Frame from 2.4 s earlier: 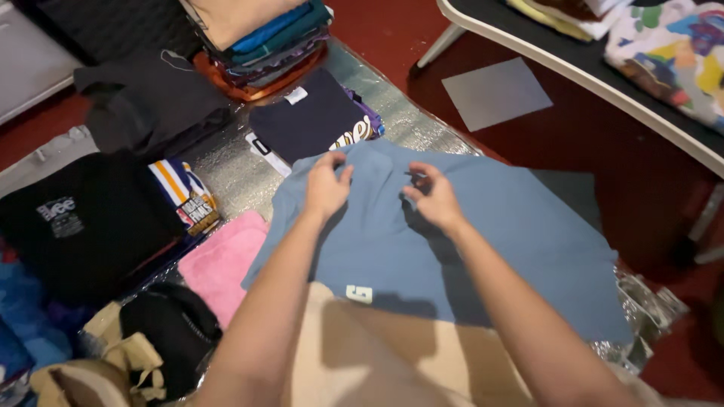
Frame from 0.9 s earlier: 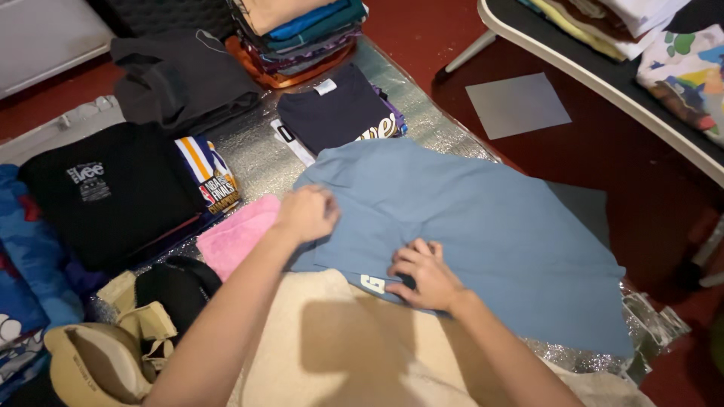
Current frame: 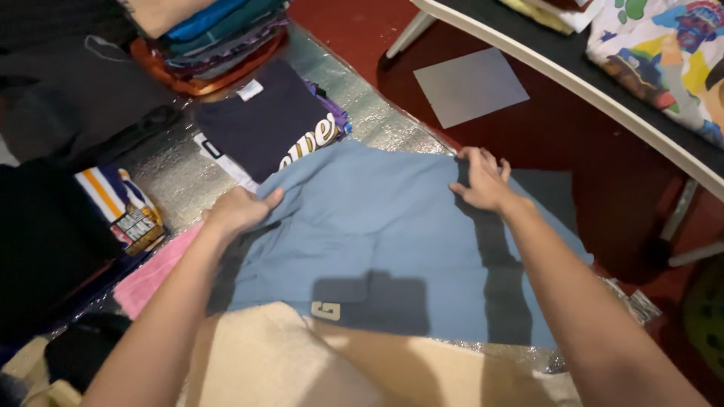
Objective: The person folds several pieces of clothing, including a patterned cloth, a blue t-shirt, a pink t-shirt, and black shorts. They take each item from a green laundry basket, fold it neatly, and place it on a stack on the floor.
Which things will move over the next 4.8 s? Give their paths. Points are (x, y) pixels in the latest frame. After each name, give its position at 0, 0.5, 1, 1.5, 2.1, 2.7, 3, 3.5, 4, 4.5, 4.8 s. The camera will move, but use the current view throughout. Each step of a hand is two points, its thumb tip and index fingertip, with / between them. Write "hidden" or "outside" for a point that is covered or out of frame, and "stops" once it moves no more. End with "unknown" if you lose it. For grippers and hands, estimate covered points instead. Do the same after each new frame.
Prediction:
light blue t-shirt: (402, 243) (395, 243) (396, 269) (399, 287) (398, 289) (396, 284) (412, 286) (407, 298) (403, 292) (415, 304) (418, 304)
left hand: (282, 196)/(255, 216) (232, 167)/(240, 153) (280, 212)/(239, 216) (248, 262)/(230, 255) (244, 296)/(233, 280) (276, 229)/(257, 230) (281, 220)/(272, 236) (262, 292)/(266, 286) (311, 291)/(284, 273) (285, 265)/(282, 264) (289, 281)/(290, 273)
right hand: (451, 189)/(461, 154) (521, 188)/(536, 175) (608, 250)/(602, 236) (617, 324)/(603, 308) (558, 356)/(541, 324) (529, 277)/(540, 245) (379, 229)/(388, 230) (385, 282)/(396, 281) (342, 339)/(342, 296) (350, 314)/(353, 300) (350, 297)/(352, 280)

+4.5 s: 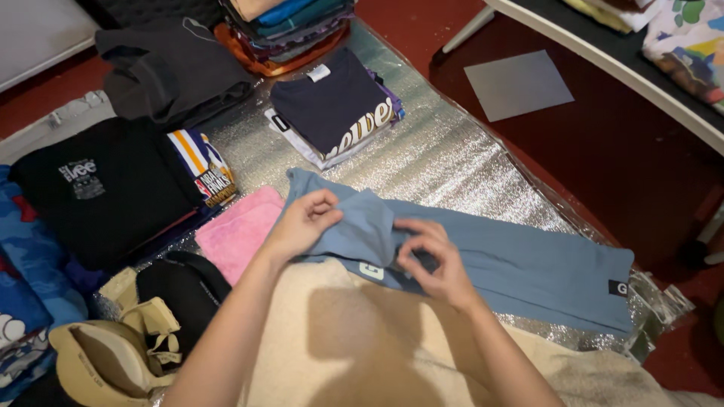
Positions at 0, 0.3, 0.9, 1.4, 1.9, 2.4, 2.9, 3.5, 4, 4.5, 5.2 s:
light blue t-shirt: (458, 258) (460, 260) (458, 254) (459, 253) (449, 256) (450, 254) (447, 250) (434, 244) (456, 239) (525, 255) (479, 227)
left hand: (341, 216)/(338, 214) (345, 228)/(346, 221) (318, 224)/(317, 219) (344, 248)/(340, 232) (337, 201)/(316, 185) (326, 240)/(313, 221) (314, 180)/(296, 182) (296, 169)/(285, 162) (314, 172)/(305, 144) (513, 261)/(519, 242) (392, 168)/(415, 181)
right hand: (399, 260)/(403, 247) (396, 250)/(399, 235) (400, 291)/(399, 279) (426, 266)/(415, 251) (417, 222)/(430, 215) (403, 236)/(411, 233) (511, 234)/(541, 219) (593, 261)/(631, 279) (621, 263)/(640, 265) outside (444, 197)/(468, 166)

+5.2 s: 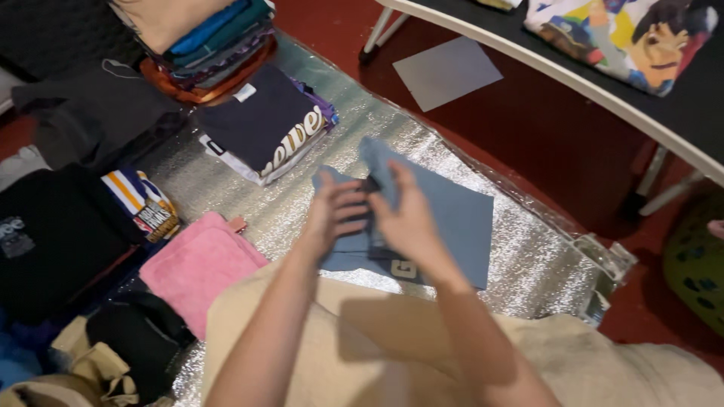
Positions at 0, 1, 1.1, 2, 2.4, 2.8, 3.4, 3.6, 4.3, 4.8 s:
light blue t-shirt: (419, 220) (394, 235) (395, 233) (384, 231) (376, 234) (370, 238) (372, 239) (372, 240) (319, 197) (309, 191)
left hand: (329, 177)/(358, 186) (344, 220)/(332, 183) (372, 234)/(369, 195) (388, 231)/(382, 198) (349, 197)/(352, 202) (349, 213)/(331, 192) (370, 297)/(372, 212) (365, 300)/(373, 213) (262, 206)/(326, 203) (275, 199)/(299, 193)
right hand: (374, 197)/(394, 164) (445, 221)/(482, 202) (456, 237)/(497, 227) (397, 230)/(414, 207) (345, 265)/(349, 245) (377, 223)/(380, 194) (377, 223)/(380, 196) (378, 222)/(404, 193) (356, 227)/(341, 189) (348, 216)/(383, 178)

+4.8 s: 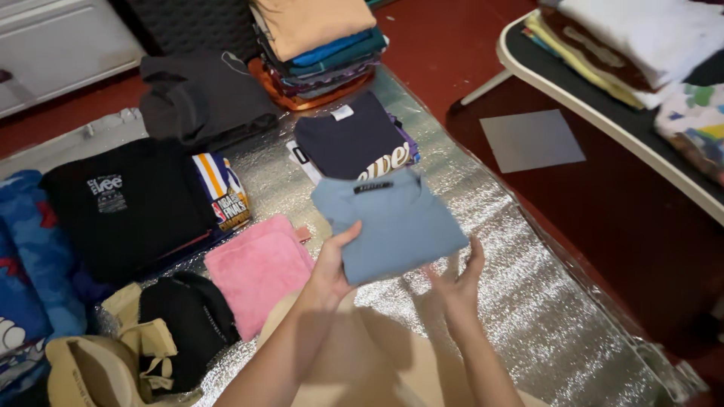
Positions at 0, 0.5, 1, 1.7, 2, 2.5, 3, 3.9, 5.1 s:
light blue t-shirt: (390, 224) (385, 178) (347, 116) (333, 123) (314, 107) (243, 82) (183, 45) (87, 192) (85, 203)
navy t-shirt with white lettering: (351, 138) (351, 138) (351, 138) (353, 183) (340, 167) (267, 144) (188, 95) outside hidden
left hand: (358, 224)/(377, 222) (341, 177)/(356, 175) (330, 132)/(319, 126) (332, 148)/(326, 157) (307, 136)/(322, 148) (236, 98)/(263, 103) (179, 61)/(193, 55) (54, 211)/(62, 204) (103, 191)/(87, 166)
right hand: (430, 262)/(468, 232) (441, 197)/(424, 190) (401, 126)/(392, 127) (378, 138)/(385, 144) (360, 125)/(367, 122) (312, 94)/(306, 94) (316, 134)/(323, 127) (132, 176)/(157, 135) (111, 196)/(103, 169)

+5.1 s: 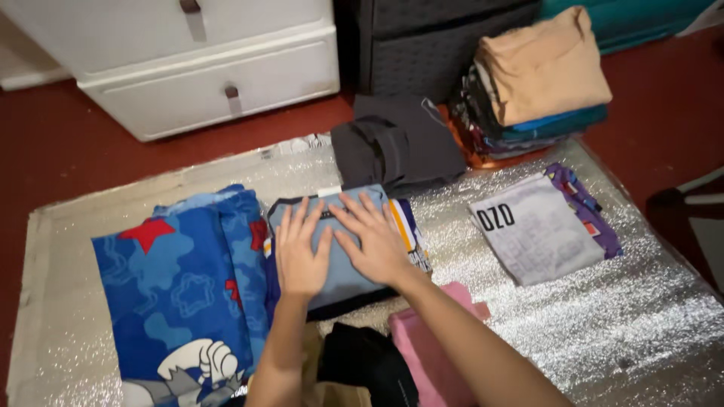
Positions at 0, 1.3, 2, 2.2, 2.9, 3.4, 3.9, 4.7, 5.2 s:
left hand: (330, 227)/(321, 199) outside outside outside outside outside outside outside outside
right hand: (335, 233)/(331, 204) outside unknown

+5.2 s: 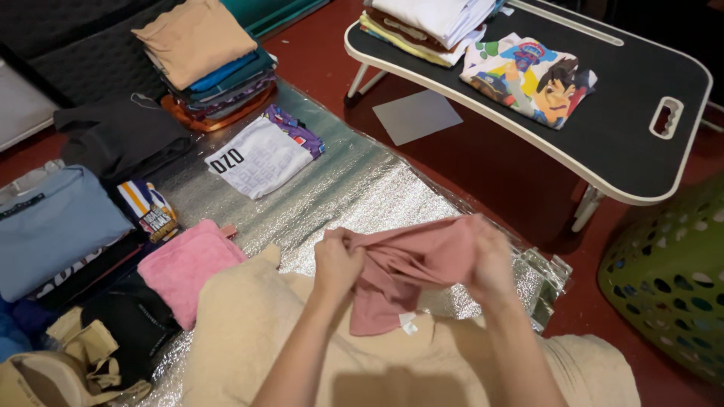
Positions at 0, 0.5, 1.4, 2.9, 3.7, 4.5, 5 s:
dusty pink sleeveless top: (402, 266) (396, 264) (437, 289) (406, 251) (342, 244) (390, 244) (388, 245)
left hand: (354, 243)/(354, 236) (358, 223)/(371, 228) (426, 309)/(442, 290) (373, 248)/(387, 249) (390, 265)/(392, 249) (289, 228)/(299, 227) (272, 198)/(287, 215)
right hand: (476, 221)/(458, 223) (491, 218)/(491, 214) (397, 261)/(386, 259) (412, 264)/(432, 203) (413, 258)/(415, 258) (512, 215)/(492, 218) (524, 247)/(510, 205)

